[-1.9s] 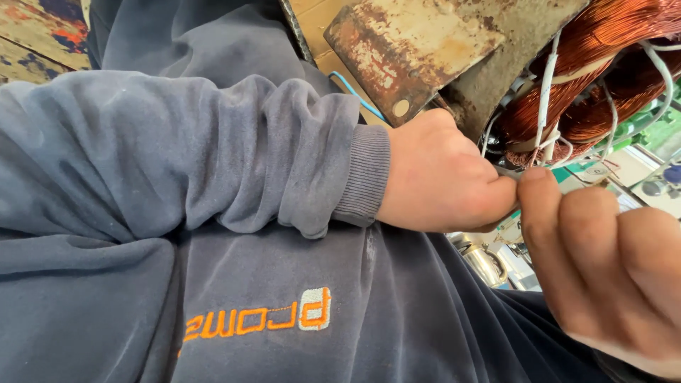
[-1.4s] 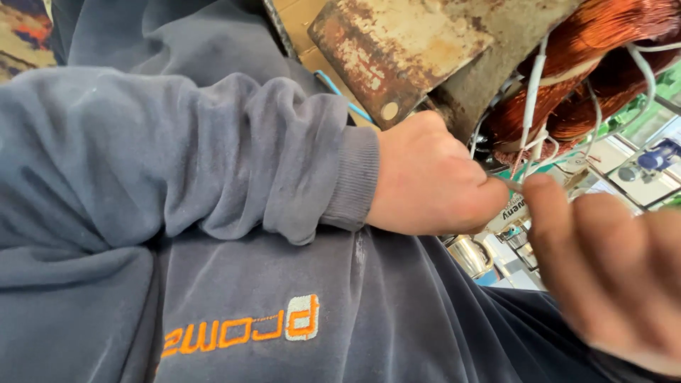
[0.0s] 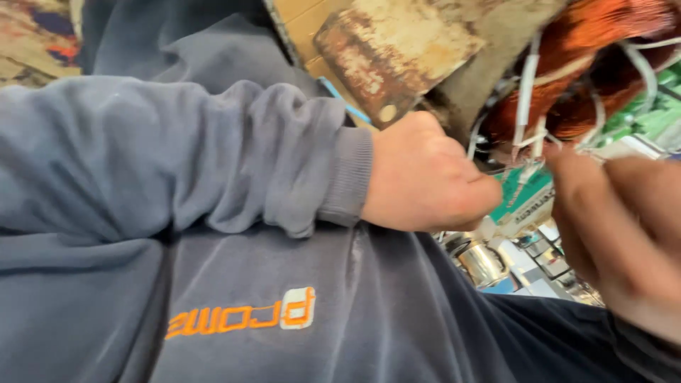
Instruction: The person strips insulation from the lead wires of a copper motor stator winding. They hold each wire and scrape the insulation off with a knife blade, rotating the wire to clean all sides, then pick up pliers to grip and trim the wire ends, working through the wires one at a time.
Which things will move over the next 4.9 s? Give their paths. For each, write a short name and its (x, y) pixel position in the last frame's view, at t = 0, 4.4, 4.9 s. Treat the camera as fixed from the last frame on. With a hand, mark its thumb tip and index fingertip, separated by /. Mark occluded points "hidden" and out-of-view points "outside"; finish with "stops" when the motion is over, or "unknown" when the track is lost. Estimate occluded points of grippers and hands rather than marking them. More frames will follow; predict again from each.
white-sleeved lead wire with twisted copper tip: (515, 152) (429, 22) (484, 57)
left hand: (468, 214)/(452, 193) outside unknown

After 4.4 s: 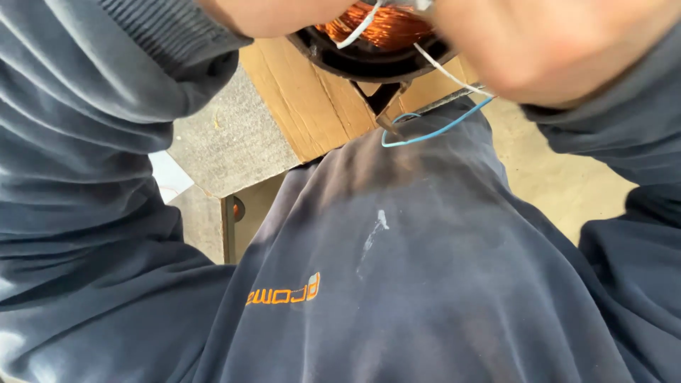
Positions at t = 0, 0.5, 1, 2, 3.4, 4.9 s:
steel knife blade: hidden hidden (465, 47) (394, 54) (364, 66) (450, 80)
white-sleeved lead wire with twisted copper tip: (367, 21) (365, 23) (362, 27) (380, 69) (378, 63) (400, 72)

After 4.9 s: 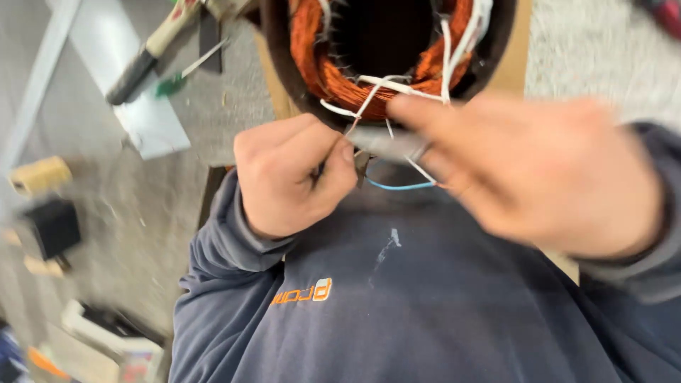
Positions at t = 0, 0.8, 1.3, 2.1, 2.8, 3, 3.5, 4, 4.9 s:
steel knife blade: (388, 144) (381, 113) (498, 71) (410, 129) (443, 39) (393, 88) (394, 83) (494, 110) (373, 56)
white-sleeved lead wire with twisted copper tip: (358, 117) (372, 126) (368, 124) (389, 112) (374, 113) (380, 111) (383, 110) (354, 92) (337, 82)
left hand: (341, 142)/(330, 150) (364, 149)/(362, 158) (342, 169)/(364, 174) (407, 165)/(418, 174) (411, 162)/(368, 173) (400, 142)/(374, 172) (398, 144)/(376, 175) (362, 145)/(340, 112) (322, 25)/(326, 44)
right hand: (440, 143)/(418, 93) (418, 132)/(371, 113) (502, 65)/(453, 38) (383, 127)/(359, 115) (444, 32)/(381, 25) (394, 68)/(344, 76) (414, 83)/(357, 87) (499, 96)/(466, 80) (383, 39)/(358, 11)

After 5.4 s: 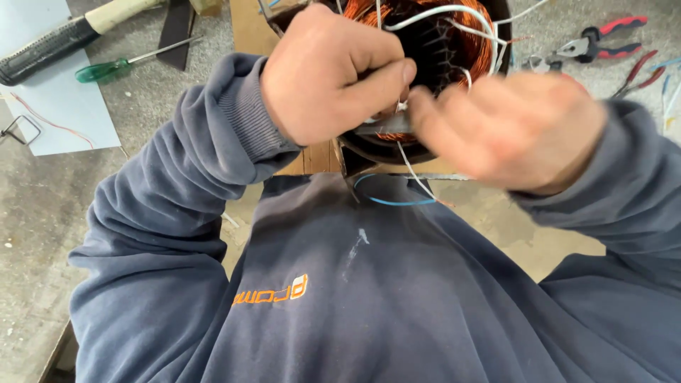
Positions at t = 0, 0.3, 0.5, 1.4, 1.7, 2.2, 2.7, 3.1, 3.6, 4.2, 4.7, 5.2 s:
steel knife blade: (388, 126) (429, 77) (452, 86) (510, 109) stops
red and black diagonal cutting pliers: (543, 66) (543, 66) (543, 66) (548, 76) (580, 124) (379, 191) (371, 167) (372, 169) (369, 165) (531, 159) (485, 109) (485, 109)
white-sleeved lead wire with twisted copper tip: (400, 105) (395, 100) (393, 103) (393, 131) (390, 121) (392, 118) (388, 119) (389, 122) (399, 124) (394, 120) stops
left hand: (407, 66)/(386, 86) (407, 60)/(396, 85) (392, 75)/(394, 85) (393, 160)/(391, 154) (379, 143)/(377, 141) (397, 125)/(393, 121) (398, 133)/(392, 129) (395, 134)/(388, 134) (402, 141)/(393, 138) (311, 205)/(307, 202) (480, 279)/(485, 274) (455, 283)/(470, 265)
right hand: (454, 100)/(432, 78) (526, 84)/(508, 51) unknown

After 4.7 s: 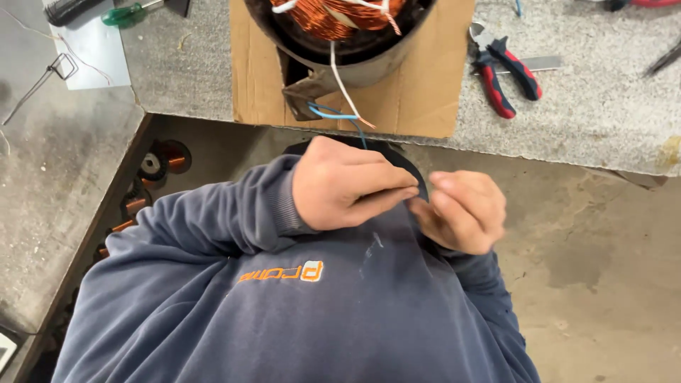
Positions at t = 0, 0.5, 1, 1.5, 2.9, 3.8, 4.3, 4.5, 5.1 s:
white-sleeved lead wire with twisted copper tip: outside outside outside (285, 4) outside outside stops
left hand: (406, 198)/(409, 189) (389, 213)/(407, 192) (306, 163)/(314, 151) (264, 28)/outside outside outside outside outside outside
right hand: (414, 193)/(442, 191) (609, 28)/(598, 42) outside outside outside outside outside outside outside

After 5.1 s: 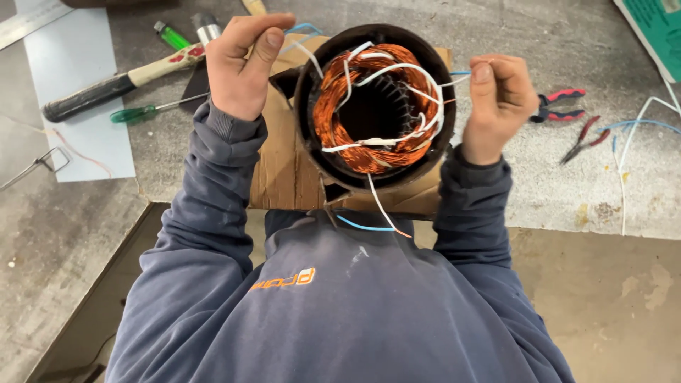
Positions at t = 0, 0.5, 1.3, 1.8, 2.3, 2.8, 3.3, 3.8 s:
left hand: (280, 31)/(283, 15) (281, 31)/(278, 15) (249, 39)/(248, 31) (235, 74)/(237, 68) (328, 179)/(332, 167) (397, 230)/(411, 210) (389, 226)/(397, 214) (384, 224)/(397, 214)
right hand: (485, 66)/(482, 69) (501, 60)/(500, 51) (531, 73)/(531, 81) (497, 74)/(489, 71) (495, 188)/(476, 183) (421, 227)/(411, 220) (404, 222)/(409, 217) (404, 217)/(409, 211)

